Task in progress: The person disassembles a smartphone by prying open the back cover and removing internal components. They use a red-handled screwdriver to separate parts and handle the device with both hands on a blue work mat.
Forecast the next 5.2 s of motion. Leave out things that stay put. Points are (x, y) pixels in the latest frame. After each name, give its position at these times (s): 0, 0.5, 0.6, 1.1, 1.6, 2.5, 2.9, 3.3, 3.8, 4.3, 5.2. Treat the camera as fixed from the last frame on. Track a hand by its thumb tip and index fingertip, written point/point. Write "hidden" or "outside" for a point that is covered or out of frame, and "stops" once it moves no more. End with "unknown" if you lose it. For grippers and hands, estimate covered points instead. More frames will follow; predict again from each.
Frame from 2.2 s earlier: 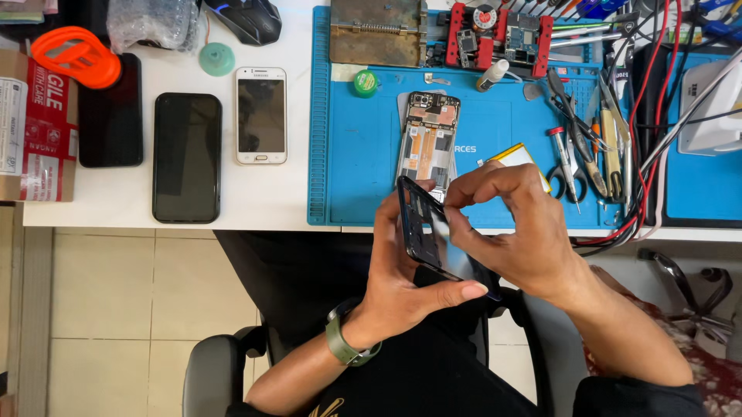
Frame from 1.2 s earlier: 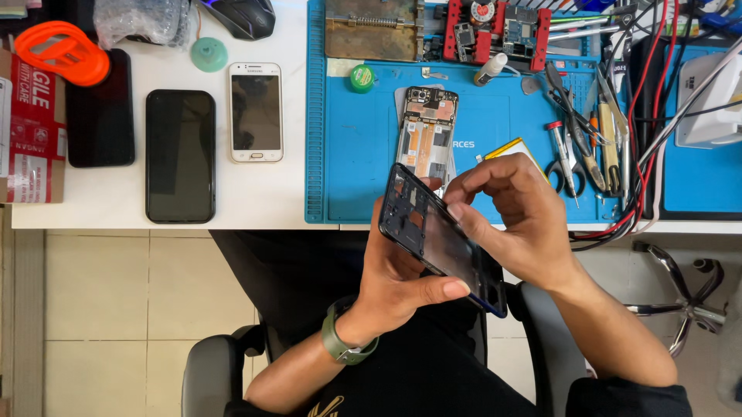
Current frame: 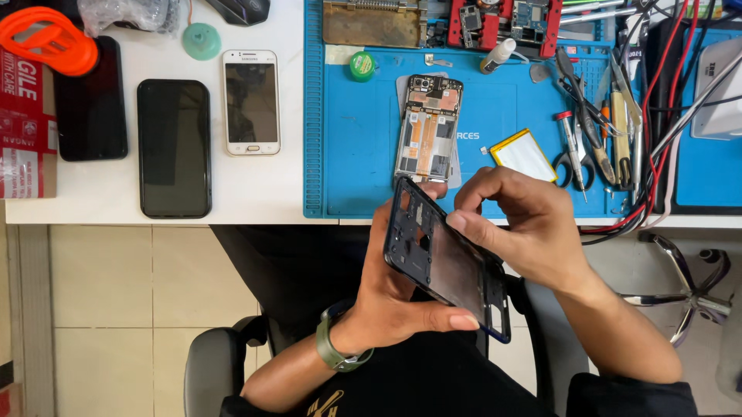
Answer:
black phone midframe with metal plate: (448, 259) (454, 259) (453, 259) (457, 262) (456, 269) (446, 266) (450, 267) (446, 272) (452, 276) (459, 282) (451, 279)
left hand: (468, 327)/(425, 204) (477, 330)/(428, 204) (477, 330)/(427, 206) (488, 333)/(440, 213) (485, 340)/(437, 218) (461, 336)/(441, 206) (470, 340)/(437, 207) (458, 344)/(438, 212) (469, 354)/(443, 223) (479, 363)/(452, 230) (474, 360)/(443, 216)
right hand: (456, 222)/(468, 221) (459, 224)/(463, 218) (455, 223)/(460, 220) (462, 225)/(468, 229) (460, 230)/(463, 232) (465, 240)/(465, 232) (464, 237)/(464, 225) (464, 241)/(458, 232) (457, 242)/(463, 237) (460, 244)/(462, 240) (466, 244)/(470, 241)

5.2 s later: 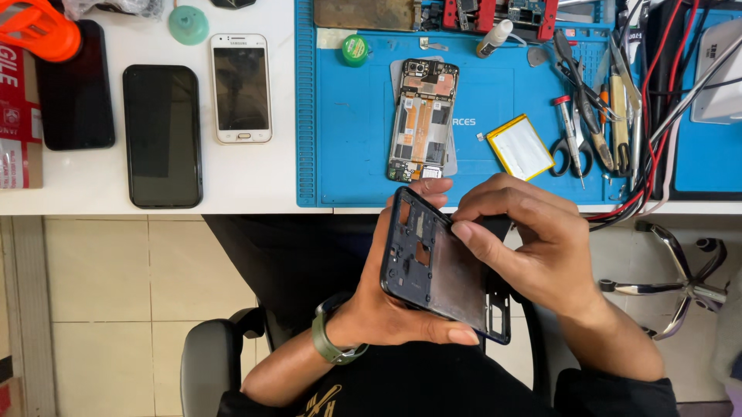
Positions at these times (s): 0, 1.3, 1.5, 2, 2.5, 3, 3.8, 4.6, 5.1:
black phone midframe with metal plate: (445, 265) (443, 272) (447, 280) (447, 280) (447, 292) (465, 297) stops
left hand: (468, 346)/(437, 201) (473, 328)/(440, 229) (461, 331)/(441, 246) (451, 288)/(439, 272) (453, 302)/(445, 282) (459, 264)/(435, 257) (457, 260)/(434, 255) (458, 271)/(440, 260) (462, 269)/(439, 258)
right hand: (460, 230)/(465, 227) (485, 264)/(470, 239) (500, 263)/(519, 233) (506, 289)/(512, 266) (502, 294)/(517, 275) (497, 278)/(477, 249) (492, 278)/(480, 254) (497, 290)/(486, 267) (497, 286)/(484, 263)

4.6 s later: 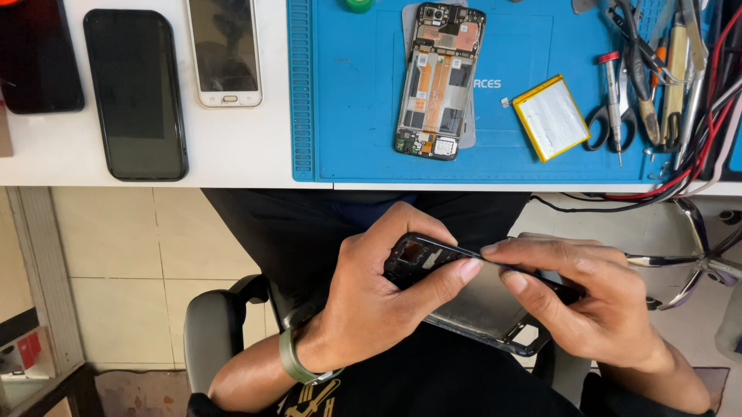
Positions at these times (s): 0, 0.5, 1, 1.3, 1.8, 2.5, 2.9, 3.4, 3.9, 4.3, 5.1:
black phone midframe with metal plate: (475, 294) (479, 292) (481, 291) (481, 293) (473, 280) (405, 200) (398, 190) (622, 103) (537, 109) (490, 75) (439, 74)
opened phone body with exposed circuits: (439, 81) (439, 81) (439, 81) (439, 81) (439, 81) (439, 81) (439, 81) (444, 75) (381, 87) (305, 209) (323, 162)
left hand: (470, 267)/(450, 254) (474, 265)/(449, 252) (473, 265)/(451, 249) (475, 267)/(449, 251) (467, 252)/(440, 244) (394, 226)/(400, 197) (371, 204)/(397, 184) (464, 132)/(441, 56) (405, 167)/(347, 51) (289, 262)/(287, 148) (307, 181)/(299, 135)
right hand: (512, 285)/(501, 257) (513, 280)/(499, 253) (514, 280)/(499, 253) (513, 281)/(506, 255) (519, 277)/(507, 235) (460, 215)/(449, 189) (440, 224)/(435, 205) (615, 178)/(627, 161) (569, 158)/(572, 139) (515, 121)/(526, 99) (414, 120)/(492, 57)

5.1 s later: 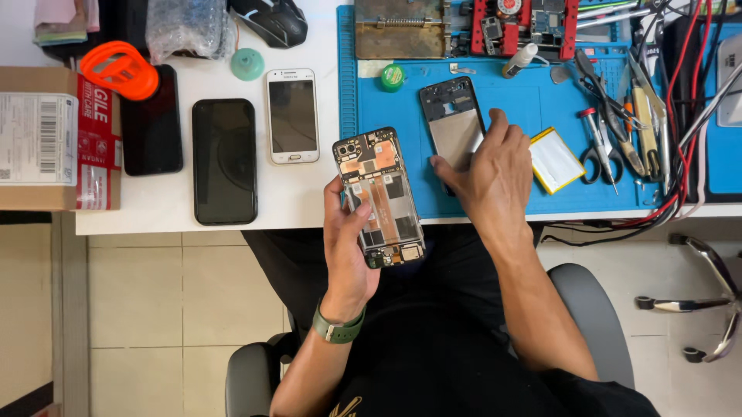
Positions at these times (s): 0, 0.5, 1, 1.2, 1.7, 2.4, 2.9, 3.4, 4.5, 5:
black phone midframe with metal plate: (457, 133) (451, 129) (445, 122) (450, 121) outside outside outside outside outside outside
opened phone body with exposed circuits: (379, 197) (393, 195) (353, 208) (327, 208) (334, 193) (349, 185) (348, 180) (346, 176) stops
left hand: (369, 211)/(358, 179) (388, 206)/(372, 174) (351, 220)/(332, 184) (326, 221)/(305, 187) (329, 205)/(320, 181) (341, 195)/(332, 173) (341, 189)/(332, 169) (341, 185)/(333, 164) (341, 185)/(333, 163) (346, 183)/(335, 157)
right hand: (439, 169)/(498, 119) (433, 174)/(492, 116) (430, 171)/(479, 121) (438, 172)/(485, 116) outside outside outside outside outside outside

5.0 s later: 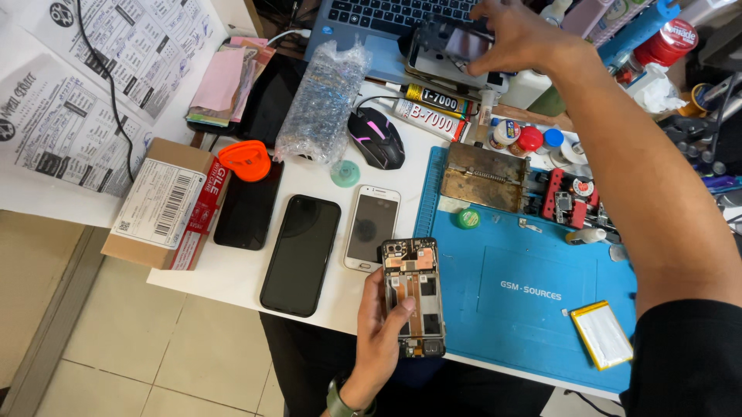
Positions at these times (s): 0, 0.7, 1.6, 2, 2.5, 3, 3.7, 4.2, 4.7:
black phone midframe with metal plate: (461, 44) (613, 298) outside outside outside (481, 383) (507, 297) (500, 395) (483, 380)
opened phone body with exposed circuits: (413, 298) (434, 280) stops
left hand: (410, 305)/(403, 274) (421, 293)/(430, 260) outside outside outside (493, 386)/(499, 366) (527, 302)/(524, 272) (504, 394)/(517, 376) (482, 376)/(481, 351)
right hand: (467, 78)/(466, 17) (730, 342)/(559, 279) outside outside outside (632, 400)/(612, 402) (654, 154)/(660, 147) unknown

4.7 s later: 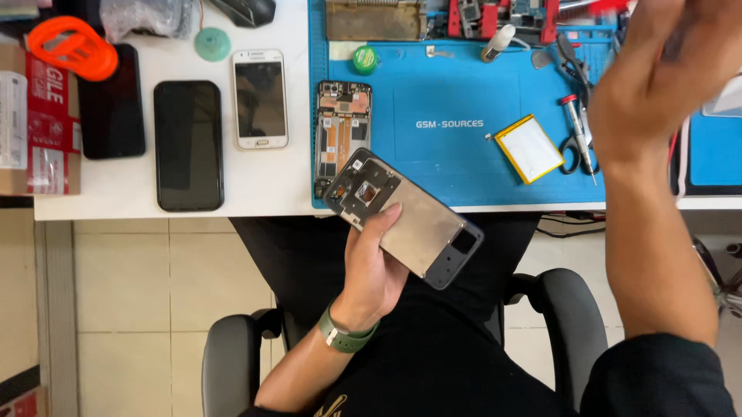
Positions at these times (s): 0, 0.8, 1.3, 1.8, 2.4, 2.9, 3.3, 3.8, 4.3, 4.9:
black phone midframe with metal plate: (403, 218) (426, 200) (460, 195) (457, 183) (447, 177) (436, 171) (419, 171) (414, 172) (410, 178) (393, 177)
red-handled screwdriver: (597, 6) (510, 229) (526, 257) (589, 309) (490, 315) (478, 317) (464, 326) (462, 339) (466, 328) (468, 335)
left hand: (398, 212)/(402, 193) (399, 161)/(463, 184) (454, 256)/(468, 199) (437, 256)/(440, 226) (443, 263)/(440, 230) (414, 247)/(431, 234) (400, 242)/(410, 238) (389, 222)/(404, 170) (375, 219)/(442, 171) (364, 217)/(416, 162)
right hand: (659, 43)/outside (469, 242)/(503, 190) (499, 239)/(494, 232) (600, 296)/(543, 273) (453, 297)/(473, 276) (434, 296)/(457, 273) (426, 300)/(445, 284) (427, 316)/(442, 296) (430, 312)/(446, 294) (431, 320)/(444, 299)

